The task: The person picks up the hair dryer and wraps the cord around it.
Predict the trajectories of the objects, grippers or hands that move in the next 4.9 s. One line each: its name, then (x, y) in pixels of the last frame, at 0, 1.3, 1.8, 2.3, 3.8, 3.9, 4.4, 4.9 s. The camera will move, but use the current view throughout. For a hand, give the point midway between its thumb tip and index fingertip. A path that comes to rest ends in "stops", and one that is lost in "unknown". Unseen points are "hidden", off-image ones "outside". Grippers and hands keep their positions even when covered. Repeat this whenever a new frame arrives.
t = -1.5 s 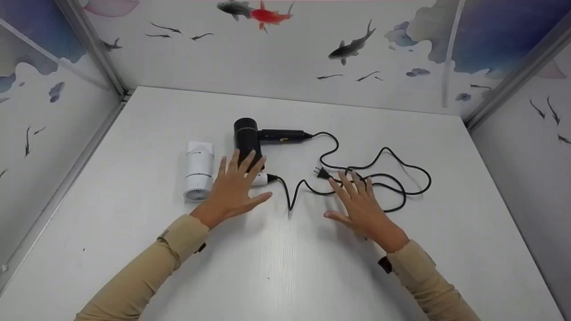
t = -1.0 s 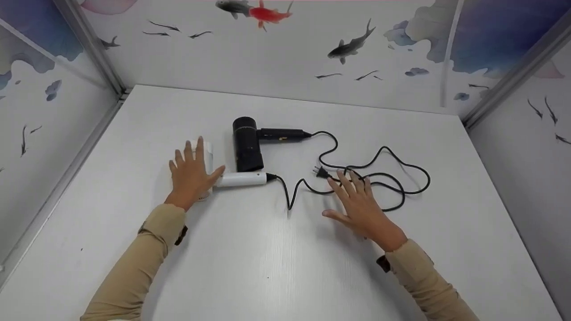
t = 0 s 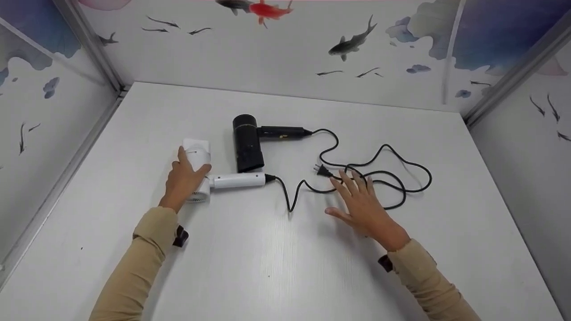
white hair dryer with black cord: (199, 172) (224, 149) (238, 150) (254, 158) (242, 150) (243, 150) (252, 153) (263, 161)
left hand: (199, 157) (227, 134) (242, 136) (261, 144) (247, 139) (249, 139) (259, 140) (271, 148)
right hand: (334, 195) (325, 200) (334, 198) (348, 182) (333, 193) (332, 194) (342, 193) (365, 184)

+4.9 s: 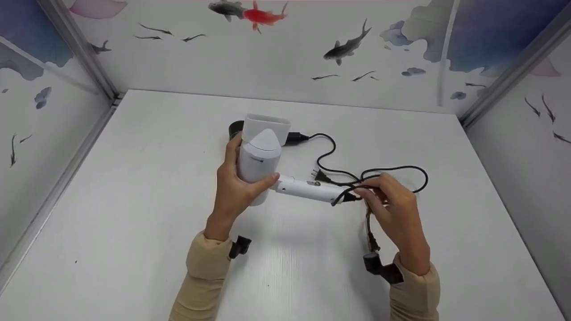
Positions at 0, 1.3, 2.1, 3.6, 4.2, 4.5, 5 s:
white hair dryer with black cord: (259, 173) (246, 168) (239, 163) (257, 174) stops
left hand: (267, 156) (249, 150) (243, 147) (264, 158) stops
right hand: (363, 190) (349, 197) (332, 200) (362, 195) (358, 193) (361, 191) (365, 185)

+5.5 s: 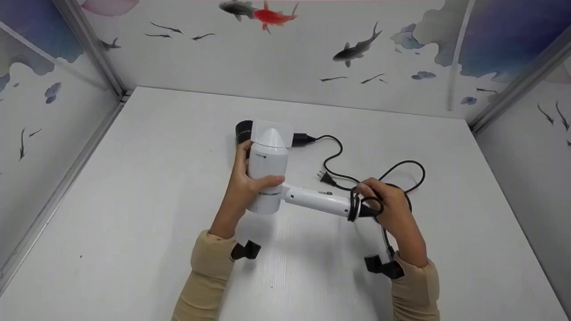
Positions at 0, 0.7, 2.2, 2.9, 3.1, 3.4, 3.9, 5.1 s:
white hair dryer with black cord: (268, 174) (259, 167) (265, 170) (271, 181) (267, 179) (259, 174) (247, 163) (266, 177)
left hand: (275, 159) (263, 152) (272, 156) (282, 168) (277, 165) (266, 158) (250, 147) (275, 162)
right hand: (363, 191) (344, 203) (357, 195) (369, 187) (365, 188) (359, 194) (338, 197) (355, 195)

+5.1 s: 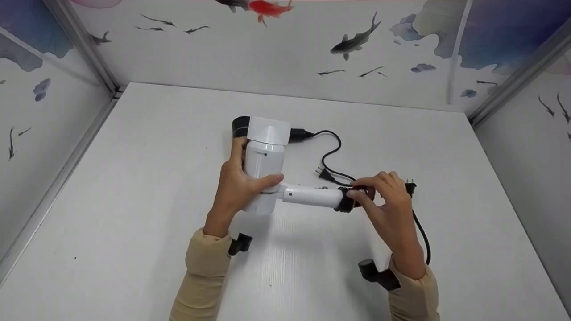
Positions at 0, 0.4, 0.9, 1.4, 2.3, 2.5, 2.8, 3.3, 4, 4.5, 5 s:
white hair dryer with black cord: (263, 174) (263, 177) (261, 178) (254, 169) (252, 164) (258, 167) (263, 172) (268, 178) (263, 180) (265, 186) (253, 174)
left hand: (273, 159) (273, 161) (272, 162) (262, 152) (257, 146) (265, 150) (272, 156) (277, 164) (275, 167) (275, 168) (260, 154)
right hand: (354, 192) (359, 192) (356, 197) (347, 207) (342, 199) (344, 197) (350, 200) (362, 200) (352, 198) (367, 191) (353, 199)

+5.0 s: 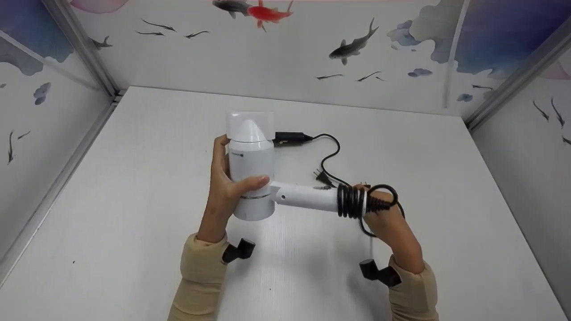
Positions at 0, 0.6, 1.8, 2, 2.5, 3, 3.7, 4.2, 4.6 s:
white hair dryer with black cord: (253, 177) (247, 164) (267, 178) (270, 186) (272, 189) (259, 174) (252, 165) (258, 170) (269, 179)
left hand: (259, 157) (249, 148) (276, 164) (282, 170) (283, 173) (267, 156) (254, 148) (266, 154) (281, 165)
right hand: (352, 201) (331, 205) (347, 203) (349, 206) (346, 211) (344, 200) (333, 201) (341, 204) (348, 206)

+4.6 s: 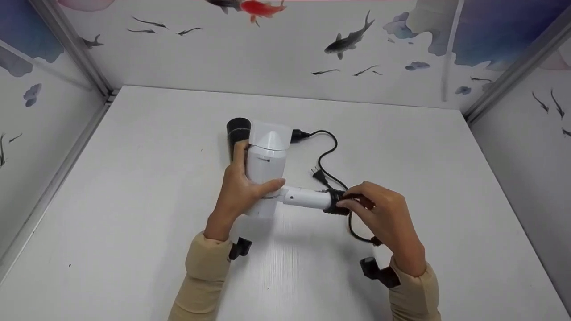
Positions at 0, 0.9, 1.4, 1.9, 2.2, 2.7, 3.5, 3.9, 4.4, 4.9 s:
white hair dryer with black cord: (265, 177) (265, 186) (258, 173) (255, 168) (261, 171) (272, 181) (269, 181) (271, 186) (280, 178) (326, 146)
left hand: (276, 164) (275, 170) (264, 154) (261, 152) (268, 154) (282, 165) (279, 166) (283, 169) (280, 157) (267, 150)
right hand: (346, 204) (347, 203) (337, 197) (332, 204) (339, 209) (342, 208) (329, 205) (318, 220) (316, 217) (347, 187)

